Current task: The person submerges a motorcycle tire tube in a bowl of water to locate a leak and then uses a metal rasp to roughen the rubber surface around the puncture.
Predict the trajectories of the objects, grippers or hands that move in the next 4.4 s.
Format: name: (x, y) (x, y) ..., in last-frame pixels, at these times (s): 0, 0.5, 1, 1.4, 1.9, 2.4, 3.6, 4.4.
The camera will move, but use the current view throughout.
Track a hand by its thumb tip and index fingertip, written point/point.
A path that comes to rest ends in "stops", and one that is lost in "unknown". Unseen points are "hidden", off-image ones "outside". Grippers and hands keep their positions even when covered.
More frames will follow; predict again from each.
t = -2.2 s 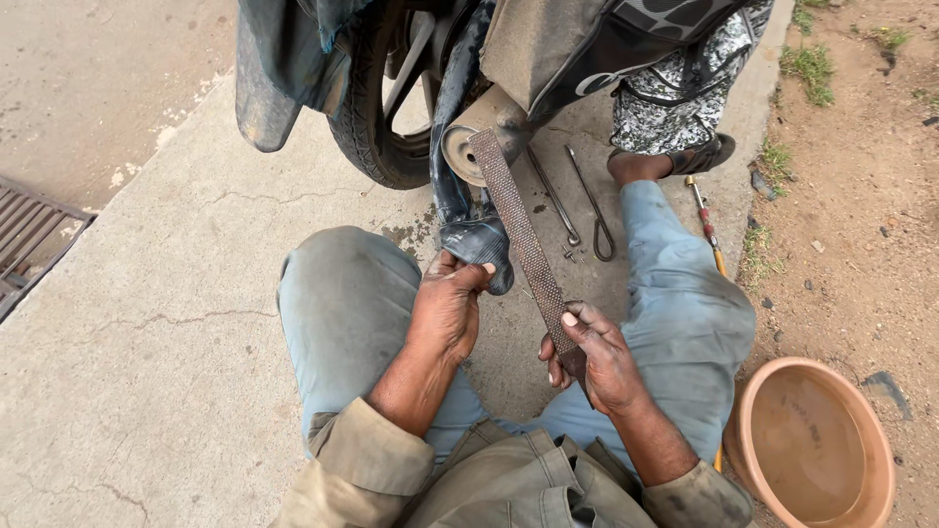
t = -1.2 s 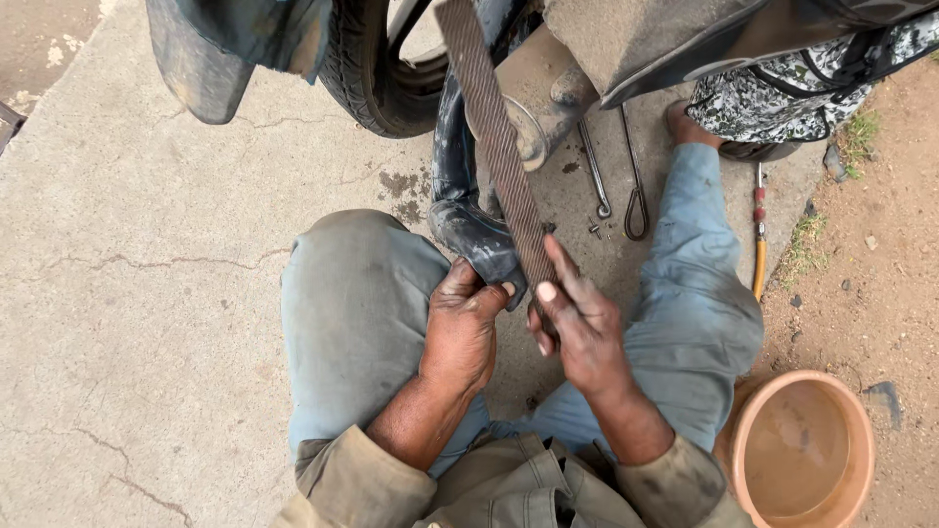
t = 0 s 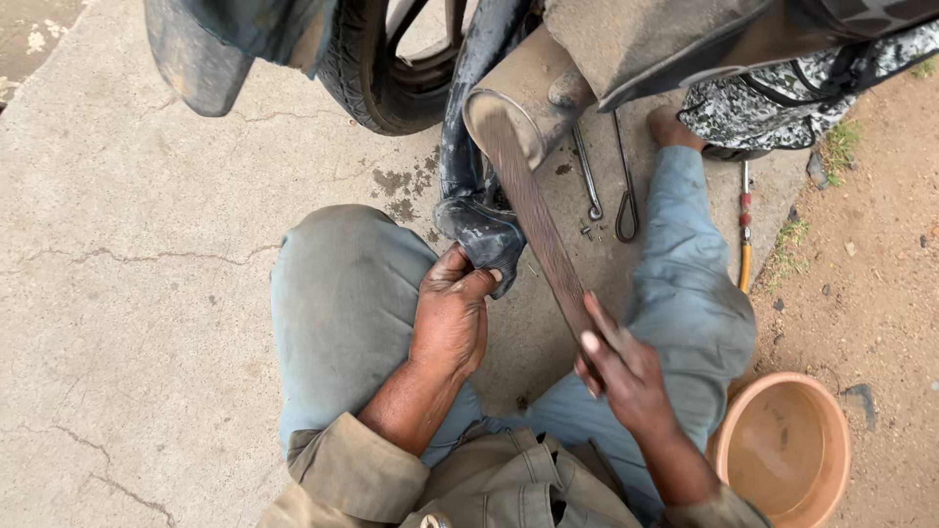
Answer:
long flat metal rasp: (546, 242) (533, 182) (545, 152) (518, 206) (518, 249) (528, 293) (527, 228) (546, 175)
black rubber inner tube: (465, 214) (480, 216) (488, 217) (475, 217) (459, 211) (458, 209) (465, 210) (470, 208)
left hand: (497, 276)/(498, 240) (506, 278)/(508, 238) (515, 282)/(516, 243) (515, 283)/(519, 250) (499, 277)/(502, 247) (496, 274)/(498, 240) (504, 264)/(507, 237) (497, 261)/(492, 232)
right hand: (587, 337)/(586, 295) (575, 310)/(577, 268) (572, 291)/(576, 247) (559, 325)/(560, 284) (551, 344)/(552, 303) (559, 367)/(557, 329) (557, 325)/(560, 288) (566, 285)/(572, 246)

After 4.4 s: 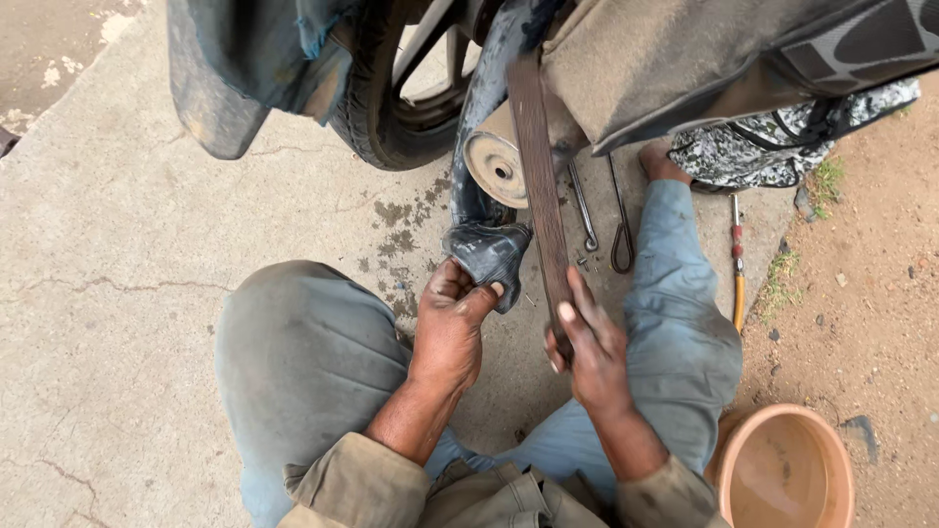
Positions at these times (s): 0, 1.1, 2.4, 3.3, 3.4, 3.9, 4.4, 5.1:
long flat metal rasp: (544, 205) (537, 203) (555, 343) (511, 163) (540, 215) (528, 159) (522, 173) (543, 217)
black rubber inner tube: (471, 236) (463, 238) (468, 232) (442, 233) (462, 238) stops
left hand: (497, 288)/(492, 259) (498, 287)/(496, 267) (506, 285)/(500, 266) (500, 285)/(495, 272) (501, 286)/(493, 268) (508, 292)/(502, 274) (513, 289)/(504, 284) (500, 289)/(491, 276)
right hand: (564, 312)/(569, 273) (561, 320)/(567, 279) (585, 410)/(584, 371) (538, 299)/(551, 255) (564, 327)/(571, 299) (555, 296)/(548, 311) (548, 303)/(539, 319) (564, 317)/(558, 338)

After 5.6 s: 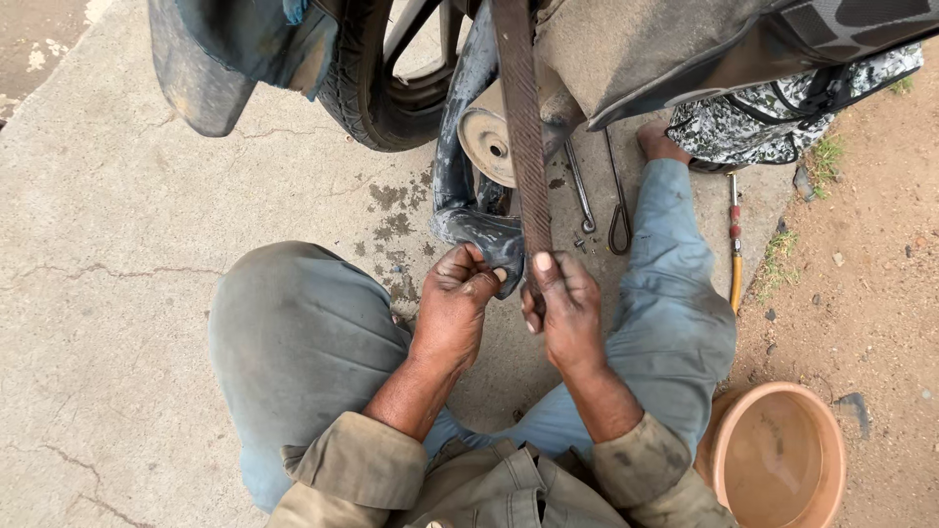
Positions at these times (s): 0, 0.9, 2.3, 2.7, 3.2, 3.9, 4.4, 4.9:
long flat metal rasp: (527, 147) (539, 319) (524, 163) (519, 232) (528, 299) (504, 193) (526, 256) (531, 305)
left hand: (502, 274)/(495, 262) (499, 275)/(499, 254) (498, 278)/(503, 251) (502, 278)/(507, 251) (496, 275)/(492, 243) stops
right hand: (549, 276)/(538, 294) (562, 376)/(556, 394) (551, 286)/(542, 305) (547, 324)/(538, 341) (556, 364)/(550, 379) (533, 307)/(525, 321) (550, 338)/(541, 355) (561, 370)/(549, 381)

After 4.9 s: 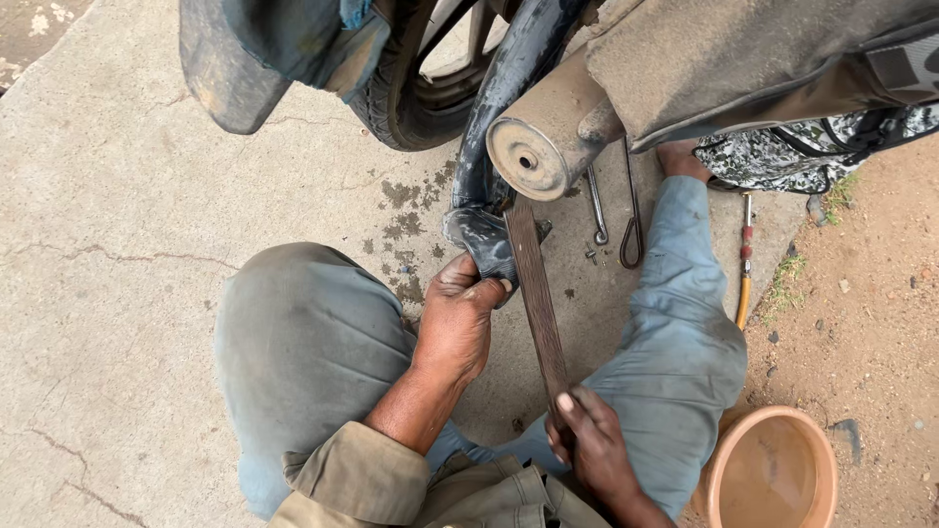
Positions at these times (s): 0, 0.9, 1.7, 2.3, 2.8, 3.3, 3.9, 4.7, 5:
long flat metal rasp: (540, 315) (553, 203) (542, 332) (536, 312) (557, 341) (580, 249) (606, 324) (578, 195) (555, 349)
black rubber inner tube: (468, 223) (477, 228) (466, 227) (468, 225) (478, 230) (491, 235) (527, 245) (499, 239) (485, 230)
left hand: (505, 283)/(508, 256) (502, 286)/(506, 256) (499, 286)/(503, 259) (500, 287)/(502, 258) (504, 289)/(502, 254) (519, 299)/(517, 271) (565, 319)/(562, 285) (544, 311)/(542, 289) (526, 300)/(518, 281)
right hand: (568, 384)/(554, 393) (564, 310)/(552, 324) (564, 388)/(556, 403) (560, 383)/(550, 397) (582, 410)/(571, 422) (592, 344)/(580, 357) (623, 417)/(600, 425) (591, 336)/(573, 352) (582, 426)/(574, 448)

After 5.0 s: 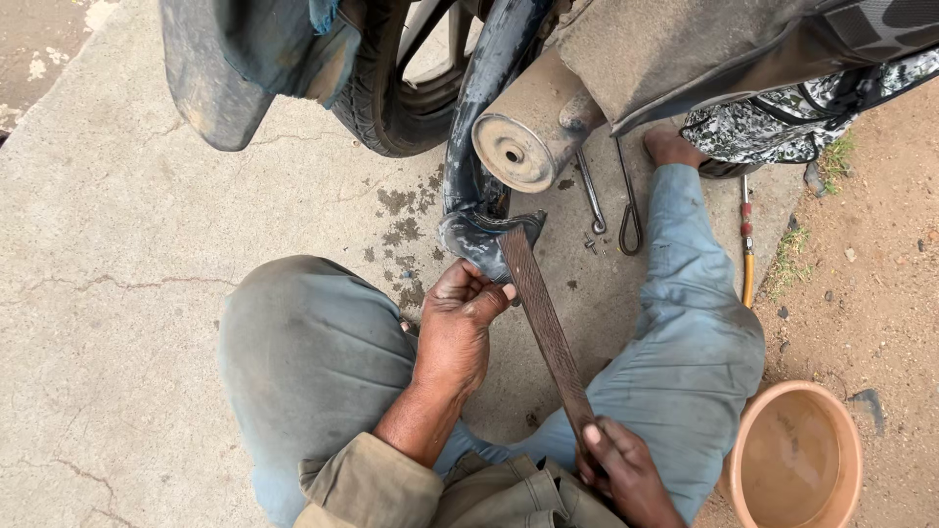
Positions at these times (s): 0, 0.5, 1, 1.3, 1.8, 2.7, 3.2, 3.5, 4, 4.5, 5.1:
long flat metal rasp: (552, 337) (553, 326) (543, 286) (508, 213) (532, 288) (533, 220) (512, 166) (553, 334) (586, 252) (584, 307) (651, 392)
black rubber inner tube: (464, 226) (452, 225) (457, 221) (444, 227) (446, 222) (454, 228) (455, 228) (464, 223) (476, 230) (515, 239) (569, 243)
left hand: (512, 291)/(502, 273) (500, 282)/(492, 267) (497, 280)/(488, 264) (504, 283)/(496, 275) (505, 280)/(497, 266) (497, 281)/(488, 266) (499, 286)/(493, 268) (500, 284)/(496, 272) (514, 303)/(509, 268) (564, 313)/(557, 283) (641, 326)/(643, 310)
right hand: (586, 411)/(581, 435) (597, 391)/(592, 417) (587, 365)/(579, 389) (541, 326)/(529, 344) (561, 380)/(552, 402) (568, 326)/(562, 352) (548, 296)/(538, 321) (582, 406)/(576, 432) (593, 351)/(580, 367) (604, 394)/(582, 407) (666, 489)/(662, 447)

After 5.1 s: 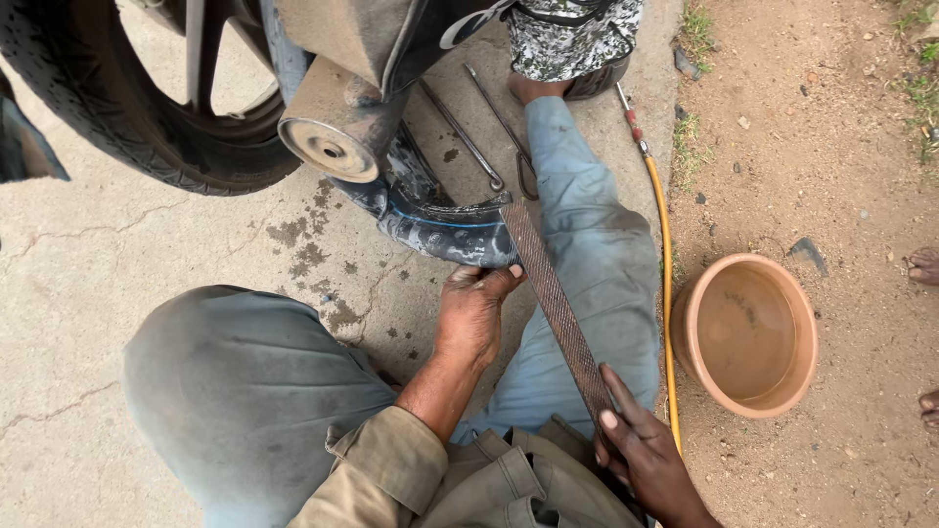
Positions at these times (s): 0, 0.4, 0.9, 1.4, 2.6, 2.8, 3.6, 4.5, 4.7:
long flat metal rasp: (565, 326) (582, 136) (556, 132) (552, 181) (537, 133) (560, 230) (538, 244) (540, 279) (512, 220)
black rubber inner tube: (411, 223) (430, 196) (425, 194) (428, 196) (406, 198) (408, 199) (416, 199) (410, 199) (400, 195)
left hand: (514, 271)/(512, 254) (551, 250)/(553, 242) (544, 243)/(548, 238) (546, 242)/(549, 236) (525, 240)/(525, 238) (517, 238)/(513, 230) (523, 249)/(521, 235) (499, 248)/(493, 236) (500, 250)/(497, 237)
right hand: (604, 413)/(597, 373) (584, 281)/(590, 243) (572, 276)/(575, 239) (573, 296)/(573, 264) (555, 262)/(557, 225) (591, 329)/(589, 291) (564, 347)/(563, 312) (577, 358)/(572, 323) (547, 323)/(544, 290)

